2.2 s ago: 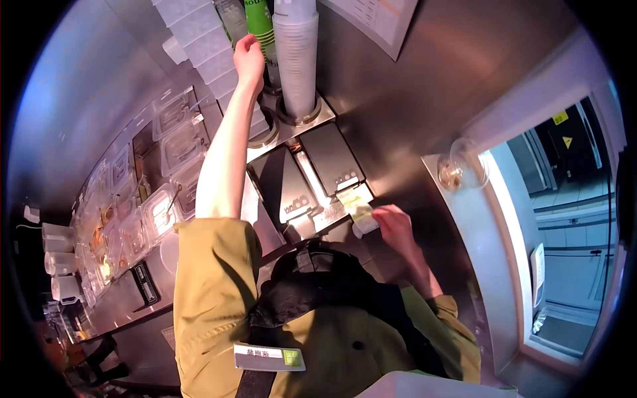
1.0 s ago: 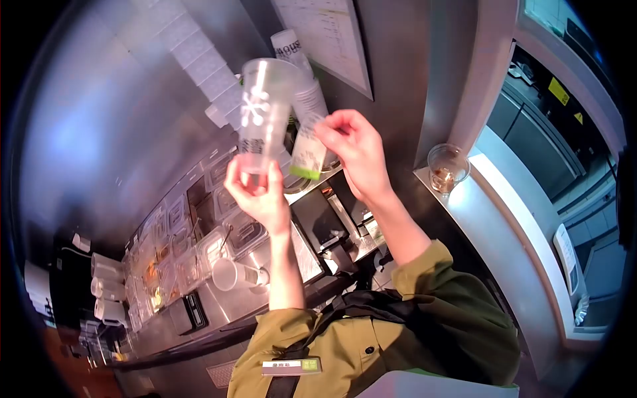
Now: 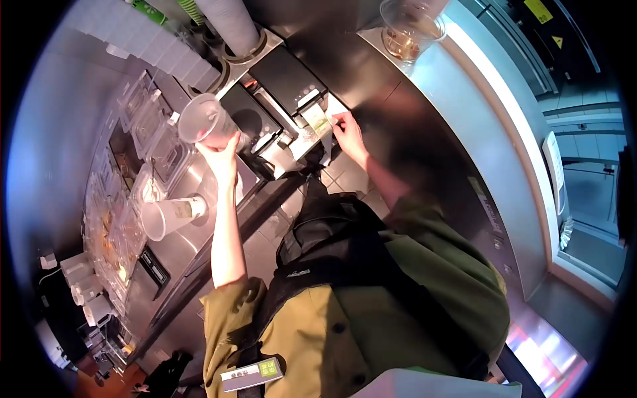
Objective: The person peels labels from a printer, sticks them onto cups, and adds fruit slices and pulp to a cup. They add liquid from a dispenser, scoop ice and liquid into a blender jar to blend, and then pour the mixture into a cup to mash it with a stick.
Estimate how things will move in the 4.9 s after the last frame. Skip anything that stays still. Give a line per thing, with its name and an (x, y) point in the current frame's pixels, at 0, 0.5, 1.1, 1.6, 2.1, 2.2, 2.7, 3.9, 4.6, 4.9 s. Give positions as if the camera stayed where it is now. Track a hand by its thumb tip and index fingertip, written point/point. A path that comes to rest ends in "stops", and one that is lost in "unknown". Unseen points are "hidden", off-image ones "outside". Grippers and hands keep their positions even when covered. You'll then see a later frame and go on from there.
clear plastic cup with logo: hidden hidden hidden hidden hidden hidden hidden (108, 172) (155, 187) (213, 214)
white and green label: (199, 91) (229, 124) hidden hidden hidden hidden hidden hidden hidden hidden
white and green label: (317, 118) (317, 123) hidden hidden hidden hidden (337, 115) (151, 138) (156, 197) (220, 214)
left hand: (238, 134)/(201, 129) (207, 135)/(164, 128) outside unknown
right hand: (335, 127)/(336, 118) (324, 126)/(318, 114) (329, 126)/(324, 121) (314, 101)/(316, 99) (336, 108)/(332, 113) (336, 109)/(333, 113) (341, 120)/(343, 121) (141, 127)/(144, 90) (144, 206)/(133, 167) (207, 222)/(203, 159)

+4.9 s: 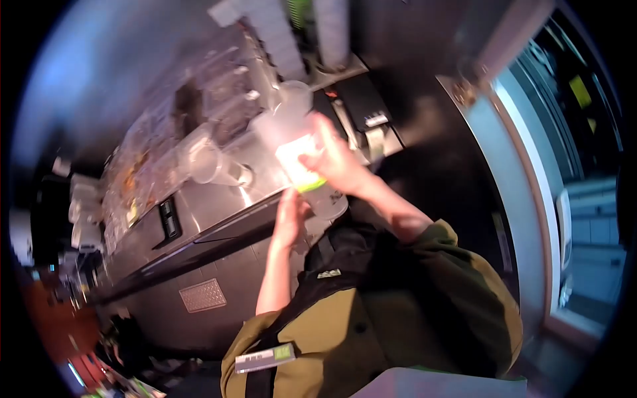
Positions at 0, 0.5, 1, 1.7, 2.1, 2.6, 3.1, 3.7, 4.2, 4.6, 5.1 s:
clear plastic cup with logo: (297, 159) (258, 151) (257, 144) stops
clear plastic cup with logo: hidden hidden hidden outside outside outside outside (334, 38) (412, 127) (365, 219) (224, 97)
white and green label: (301, 163) hidden hidden hidden hidden hidden hidden hidden hidden (290, 153) hidden
white and green label: hidden (376, 141) (374, 141) (361, 126) (351, 115) (364, 119) (376, 103) (407, 45) (421, 131) (374, 217) hidden
left hand: (284, 188)/(304, 172) (285, 152)/(244, 155) outside (314, 7)/(309, 6) (318, 5)/(312, 5) outside outside (348, 127)/(336, 147) (413, 210)/(371, 185) (340, 222)/(335, 208) (228, 200)/(201, 202)
right hand: (294, 159)/(304, 117) (383, 135)/(384, 131) (381, 132)/(383, 132) (371, 115)/(376, 107) (359, 115)/(364, 109) (372, 121)/(379, 112) (392, 100)/(407, 77) (410, 37)/(450, 1) (418, 134)/(422, 92) (376, 216)/(371, 189) (225, 136)/(245, 80)

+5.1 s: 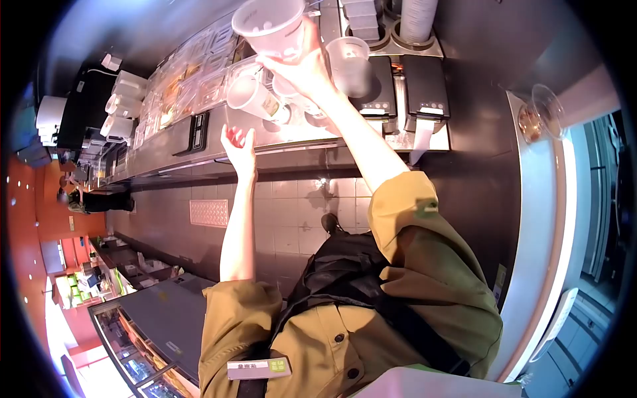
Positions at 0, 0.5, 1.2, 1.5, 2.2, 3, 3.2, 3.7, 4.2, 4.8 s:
clear plastic cup with logo: (349, 65) (349, 65) (354, 64) (310, 91) (143, 164) (122, 124) (126, 119) (128, 109) (129, 102) (132, 105)
clear plastic cup with logo: (296, 92) (236, 43) (232, 99) (157, 152) (117, 176) (116, 161) stops
clear plastic cup with logo: (274, 32) (250, 11) (227, 96) (150, 153) (114, 175) (113, 160) stops
clear plastic cup with label: (256, 99) (249, 96) (245, 108) (175, 148) (126, 177) (125, 161) stops
white and green label: hidden hidden hidden hidden hidden (126, 125) (128, 122) (131, 112) (133, 107) (136, 102)
clear square container lid: hidden hidden hidden hidden (165, 74) (165, 74) (168, 71) (175, 55) stops
left hand: (253, 131)/(227, 126) (268, 105)/(217, 98) (246, 107)/(209, 98) (165, 145)/(143, 162) (120, 171)/(111, 185) (118, 128)/(130, 120) (122, 123)/(132, 112) (123, 113)/(134, 104) (129, 99)/(129, 99) (128, 104)/(134, 101)
right hand: (259, 69)/(297, 20) (216, 54)/outside (339, 90)/(383, 69) (301, 119)/(320, 93) (146, 176)/(148, 162) (153, 88)/(153, 85) (169, 72)/(169, 69) (173, 56)/(174, 53) (163, 73)/(165, 72) (161, 72)/(163, 72)

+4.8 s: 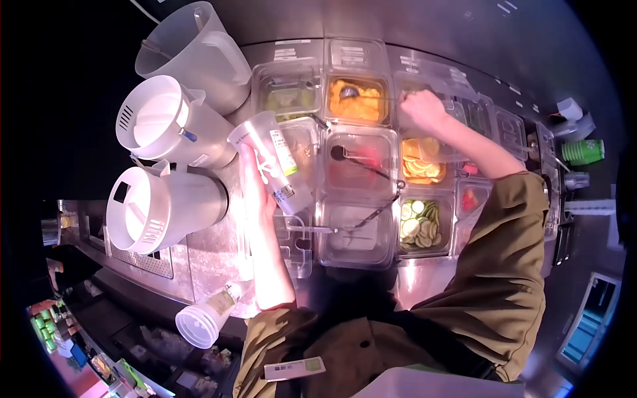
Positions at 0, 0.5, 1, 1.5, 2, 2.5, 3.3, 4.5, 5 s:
clear plastic cup with logo: (271, 162) (263, 148) (303, 123) (361, 74) (357, 82) (273, 111) (264, 147) (279, 180) (292, 192)
clear square container lid: (355, 55) (355, 55) (355, 55) (355, 55) (355, 55) (355, 55) (359, 96) stops
metal ladle: (360, 96) (364, 116) (387, 107) (402, 66) (391, 87) (367, 97) (367, 97) hidden hidden
left hand: (242, 147)/(257, 141) (282, 141)/(238, 127) (317, 134)/(293, 92) (379, 92)/(337, 52) (371, 100)/(329, 61) (260, 95)/(245, 88) (244, 133)/(238, 126) (304, 194)/(252, 161) (307, 205)/(290, 165)
right hand: (409, 112)/(409, 112) (405, 121)/(405, 122) (424, 123)/(416, 119) (468, 115)/(453, 89) (464, 132)/(449, 110) (393, 76)/(395, 69) (363, 114)/(362, 108) (365, 177)/(365, 175) (387, 174)/(386, 176)

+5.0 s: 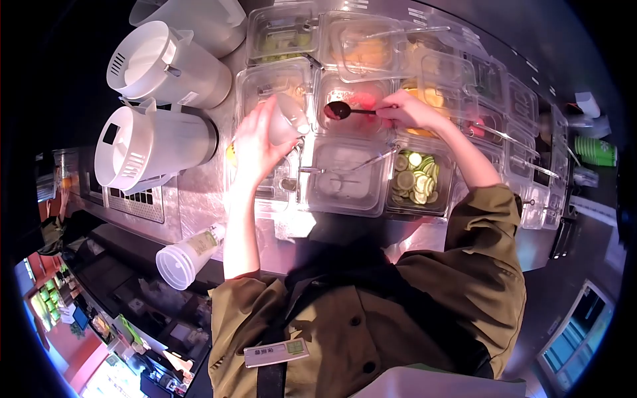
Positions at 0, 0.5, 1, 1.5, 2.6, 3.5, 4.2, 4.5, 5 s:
clear plastic cup with logo: (274, 124) (258, 126) (225, 144) (246, 194) (223, 180) (204, 117) (202, 96) (206, 95) (208, 89)
white and green label: hidden (281, 123) (236, 139) (263, 197) hidden hidden hidden hidden hidden
clear square container lid: (371, 52) (371, 52) (363, 41) (361, 105) (366, 74) (353, 110) stops
black measuring spoon: (356, 111) (375, 106) (359, 105) stops
white round slotted pitcher lid: (141, 60) (141, 60) (141, 60) (141, 60) (141, 60) (314, 9) (314, 18) stops
left hand: (290, 140)/(273, 96) (241, 134)/(236, 96) (178, 153)/(215, 101) (210, 212)/(224, 166) (239, 199)/(218, 157) (226, 132)/(188, 107) (223, 105)/(180, 90) (229, 106)/(186, 88) (227, 97)/(187, 81)
right hand: (380, 116)/(379, 118) (403, 113)/(394, 105) (363, 45)/(359, 36) (371, 105)/(368, 97) (382, 82)/(378, 74) (308, 19)/(308, 12) (161, 72)/(166, 66) (178, 54)/(177, 51) (188, 49)/(190, 44)

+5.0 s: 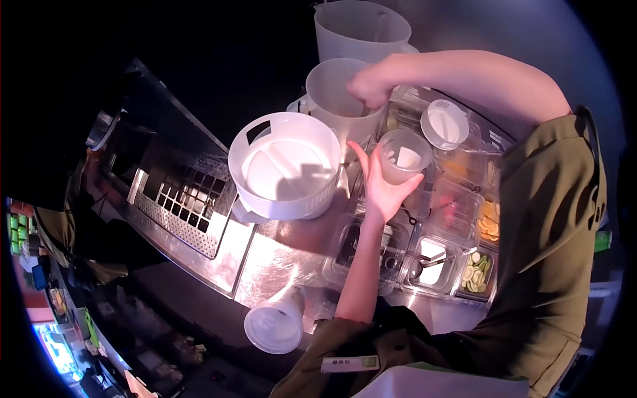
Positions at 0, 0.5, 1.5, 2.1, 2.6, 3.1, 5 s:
clear plastic cup with logo: (402, 159) (391, 155) (395, 158) (392, 160) (395, 153) (383, 144) hidden
long metal ladle: hidden hidden hidden (356, 103) (377, 91) (395, 77) hidden
left hand: (418, 176)/(381, 138) (413, 173)/(368, 134) (415, 175)/(379, 135) (413, 174)/(373, 134) (417, 170)/(370, 135) (414, 154)/(353, 130) unknown
right hand: (372, 102)/(372, 98) (349, 102)/(355, 97) (365, 107)/(364, 103) (385, 94)/(385, 90) (390, 64)/(399, 63) (427, 42)/(432, 45) unknown

